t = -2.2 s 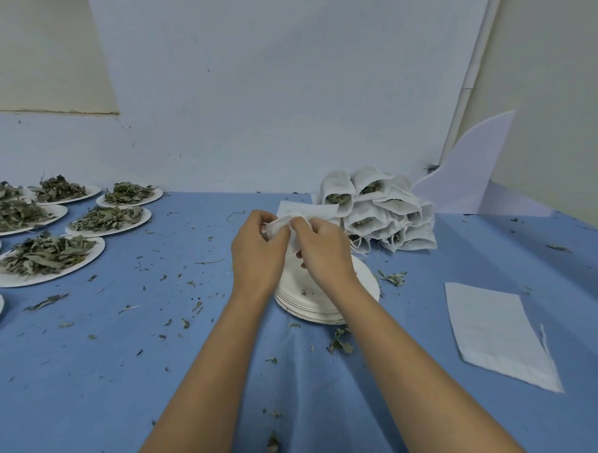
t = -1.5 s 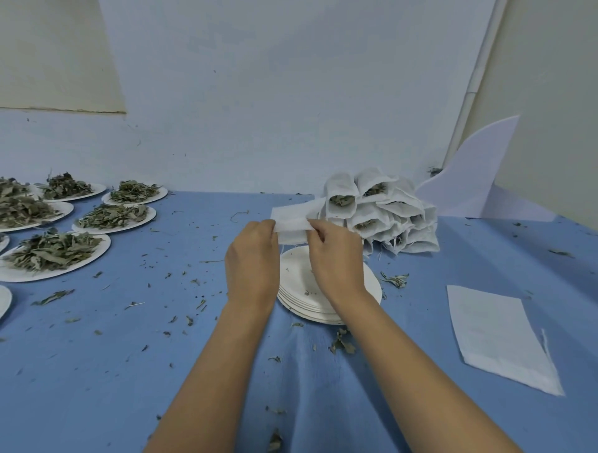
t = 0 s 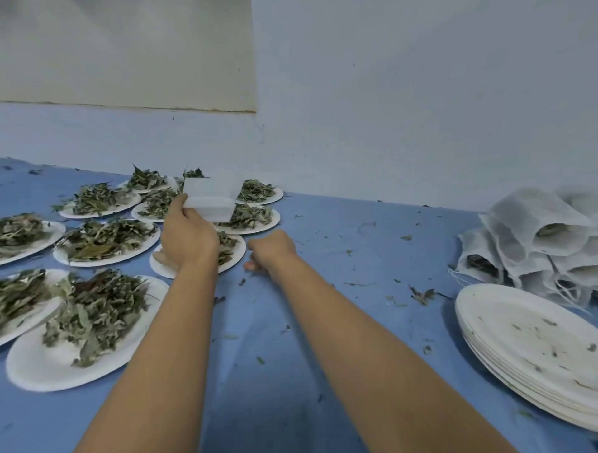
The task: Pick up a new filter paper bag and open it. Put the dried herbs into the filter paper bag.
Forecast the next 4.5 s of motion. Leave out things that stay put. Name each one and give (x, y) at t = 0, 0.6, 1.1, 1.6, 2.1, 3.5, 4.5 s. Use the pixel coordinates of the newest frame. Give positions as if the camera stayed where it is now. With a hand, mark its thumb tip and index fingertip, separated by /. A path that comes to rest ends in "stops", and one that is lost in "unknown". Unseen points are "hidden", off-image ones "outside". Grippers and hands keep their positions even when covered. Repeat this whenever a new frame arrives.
white filter paper bag: (211, 198) (212, 211) (226, 209) (321, 222) (495, 249) (471, 256) (467, 259)
white paper plate: (207, 254) (216, 252) (242, 260) (374, 273) (547, 326) (573, 364) (573, 364)
bunch of dried herbs: (222, 247) (222, 245) (249, 253) (395, 272) outside outside outside
left hand: (176, 210)/(180, 193) (175, 227)/(181, 211) (190, 225)/(194, 209) (287, 228)/(288, 211) (445, 261)/(451, 240) (427, 278)/(435, 258) (423, 279)/(429, 257)
right hand: (251, 246)/(257, 248) (242, 252)/(243, 250) (283, 261)/(284, 258) (430, 274)/(430, 271) outside (500, 339)/(476, 296) (519, 340)/(518, 264)

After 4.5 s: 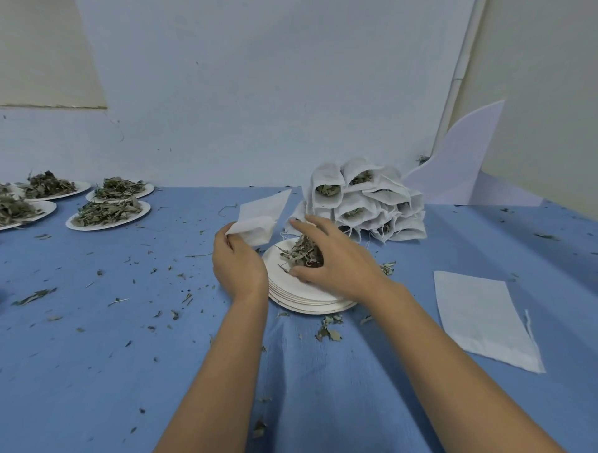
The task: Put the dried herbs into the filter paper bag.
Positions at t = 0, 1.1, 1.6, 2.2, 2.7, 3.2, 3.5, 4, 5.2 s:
white filter paper bag: (260, 218) (268, 216) (262, 223) (277, 218) (273, 220) (260, 224) (257, 226) (274, 220) (287, 228)
bunch of dried herbs: (305, 252) (299, 262) (310, 246) (312, 242) (316, 253) (312, 261) (307, 263) (312, 260) (312, 255)
left hand: (225, 238)/(234, 221) (236, 232)/(247, 221) (232, 223)/(228, 210) (290, 220)/(297, 231) (316, 228)/(311, 228) (306, 234)/(298, 225) (289, 230)/(296, 227) (305, 234)/(312, 219) (312, 236)/(305, 227)
right hand: (288, 268)/(288, 216) (301, 264)/(295, 254) (315, 244)/(309, 234) (314, 239)/(305, 231) (324, 243)/(310, 236) (307, 246)/(314, 227) (305, 248)/(297, 230) (317, 239)/(308, 226) (317, 221)/(297, 225)

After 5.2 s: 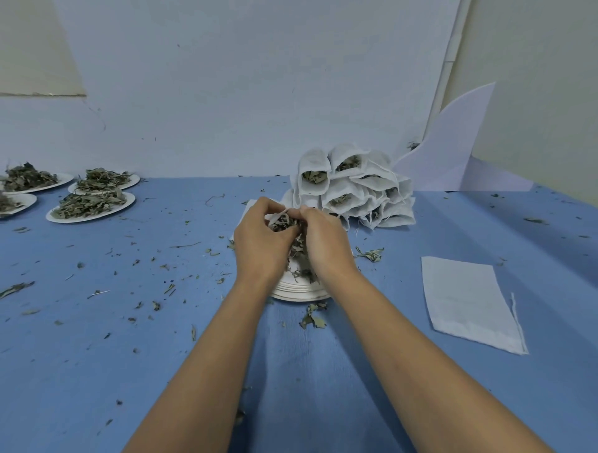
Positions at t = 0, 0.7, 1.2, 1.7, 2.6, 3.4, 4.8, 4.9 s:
white filter paper bag: (270, 215) (286, 202) (286, 201) (292, 203) (294, 201) (289, 200) (282, 201) (281, 200)
bunch of dried herbs: (296, 242) (303, 245) (306, 246) (302, 242) (310, 245) (300, 249) (293, 249) (290, 249)
left hand: (297, 223)/(289, 213) (301, 224)/(292, 215) (306, 227)/(302, 216) (278, 224)/(288, 215) (311, 238)/(301, 211) (272, 222)/(280, 215) (275, 224)/(276, 215) (268, 222)/(271, 212)
right hand: (302, 207)/(280, 212) (315, 210)/(307, 201) (315, 217)/(307, 209) (307, 225)/(302, 222) (319, 215)/(313, 211) (295, 224)/(294, 223) (296, 223)/(291, 223) (293, 226)/(287, 224)

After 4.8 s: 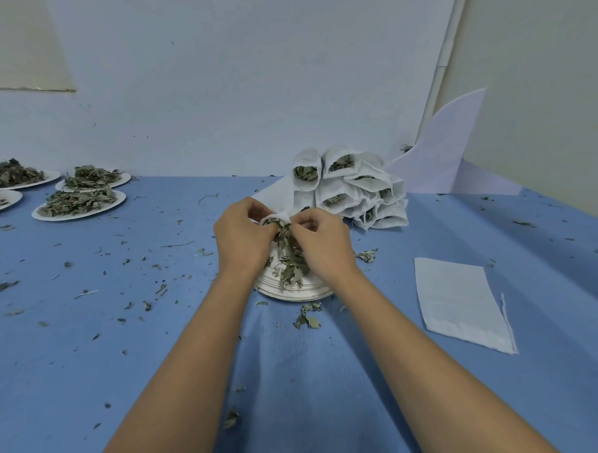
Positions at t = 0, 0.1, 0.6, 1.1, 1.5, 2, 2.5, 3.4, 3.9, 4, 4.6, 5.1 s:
white filter paper bag: (277, 201) (276, 200) (281, 203) (286, 218) (283, 212) (274, 212) (279, 206) (300, 210) (297, 214) (303, 219) (233, 198) (253, 188)
bunch of dried herbs: (288, 248) (285, 249) (290, 248) (295, 263) (295, 263) (295, 263) (295, 263) (295, 263) (295, 263) (295, 263) (293, 251) (279, 255)
left hand: (270, 224)/(270, 215) (263, 222)/(266, 212) (272, 216)/(272, 207) (290, 247)/(284, 209) (279, 226)/(277, 217) (255, 221)/(265, 211) (263, 204)/(260, 202) (307, 227)/(299, 228) (287, 211)/(282, 213) (291, 222)/(287, 223) (209, 197)/(207, 204) (230, 188)/(225, 195)
right hand: (291, 223)/(286, 223) (287, 226)/(281, 224) (293, 221)/(288, 219) (299, 225)/(294, 222) (294, 227)/(289, 225) (284, 227)/(279, 225) (299, 217)/(294, 213) (303, 220)/(309, 204) (302, 218)/(308, 209) (311, 217)/(315, 211) (271, 270)/(272, 230) (250, 235)/(260, 228)

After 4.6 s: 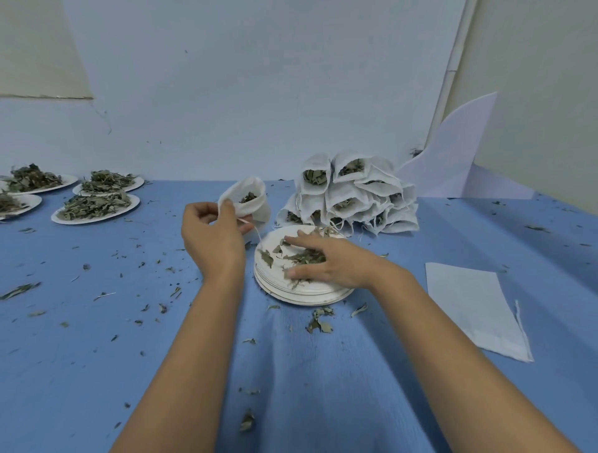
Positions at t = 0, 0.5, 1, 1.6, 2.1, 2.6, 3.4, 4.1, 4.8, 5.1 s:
white filter paper bag: (247, 204) (267, 194) (272, 187) (229, 187) (258, 212) (259, 215) (253, 213) (287, 215) (282, 217) (269, 217)
bunch of dried herbs: (306, 256) (294, 260) (289, 259) (298, 256) (289, 254) (297, 252) (297, 258) (310, 255) (302, 252) (294, 252)
left hand: (223, 202)/(221, 209) (244, 193)/(239, 201) (249, 188)/(242, 193) (207, 186)/(203, 193) (240, 214)/(236, 222) (239, 217)/(236, 224) (233, 215)/(231, 223) (265, 211)/(264, 215) (260, 213)/(258, 219) (247, 216)/(247, 222)
right hand: (283, 274)/(284, 235) (263, 240)/(272, 233) (265, 241)/(264, 228) (288, 238)/(307, 221) (273, 247)/(286, 221) (288, 244)/(284, 242) (275, 240)/(270, 235) (328, 268)/(309, 225) (305, 260)/(297, 222) (289, 260)/(288, 235)

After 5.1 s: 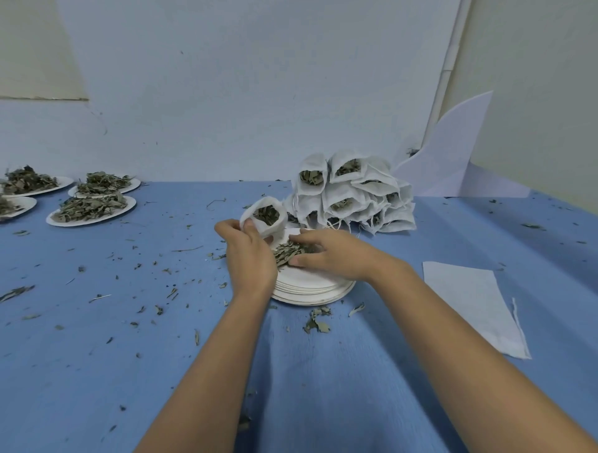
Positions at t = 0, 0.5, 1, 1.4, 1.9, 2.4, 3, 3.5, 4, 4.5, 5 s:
white filter paper bag: (265, 217) (288, 215) (294, 217) (290, 215) (276, 208) (279, 208) (280, 211) (281, 209) (282, 211) (293, 209) (291, 215)
bunch of dried herbs: (291, 252) (305, 249) (302, 252) (300, 253) (298, 255) (297, 254) hidden hidden (299, 229) (311, 237) (305, 231)
left hand: (243, 216)/(244, 223) (270, 212)/(265, 213) (276, 221)/(274, 220) (272, 224)/(267, 222) (263, 221)/(258, 222) (266, 220)/(261, 222) (268, 224)/(264, 226) (266, 218)/(264, 220) (275, 215)/(276, 214) (312, 212)/(301, 223) (306, 224)/(294, 224)
right hand: (286, 260)/(285, 235) (288, 253)/(298, 263) (303, 249)/(303, 260) (299, 256)/(294, 270) (306, 263)/(296, 235) (296, 258)/(274, 228) (291, 255)/(286, 267) (298, 254)/(284, 261) (295, 221)/(294, 213) (314, 224)/(302, 230) (317, 229)/(297, 222)

